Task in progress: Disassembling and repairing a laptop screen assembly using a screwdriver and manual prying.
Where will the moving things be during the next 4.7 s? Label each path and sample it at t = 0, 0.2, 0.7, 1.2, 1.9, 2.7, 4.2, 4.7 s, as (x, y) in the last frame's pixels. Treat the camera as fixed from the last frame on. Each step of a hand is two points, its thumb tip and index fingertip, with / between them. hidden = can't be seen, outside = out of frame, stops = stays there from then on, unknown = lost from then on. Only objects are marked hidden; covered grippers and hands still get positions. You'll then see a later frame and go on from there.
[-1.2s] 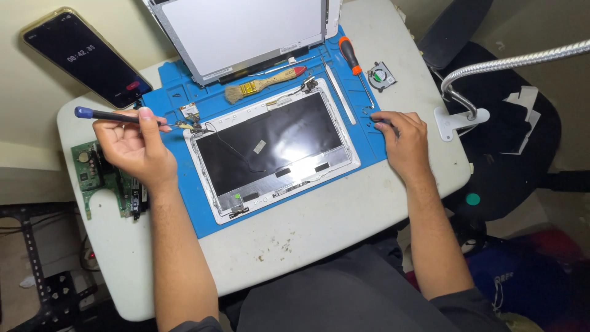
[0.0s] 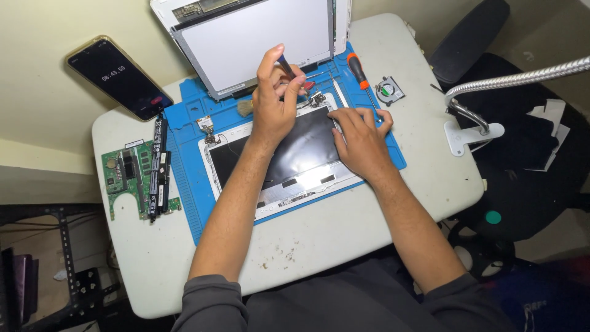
dark precision screwdriver with blue cap: (290, 73) (294, 72) (296, 71) (263, 75) (153, 210) (171, 203) (179, 216) (177, 219)
left hand: (300, 79)/(280, 49) (303, 79)/(284, 48) (302, 80)/(291, 47) (271, 86)/(250, 54) (159, 211)/(131, 197) (176, 204)/(158, 186) (193, 215)/(164, 208) (197, 217)/(162, 216)
right hand: (337, 130)/(330, 118) (337, 130)/(330, 118) (336, 131)/(329, 120) (335, 131)/(329, 123) (215, 210)/(206, 210) (211, 215)/(211, 212) (216, 217)/(200, 195) (241, 200)/(210, 187)

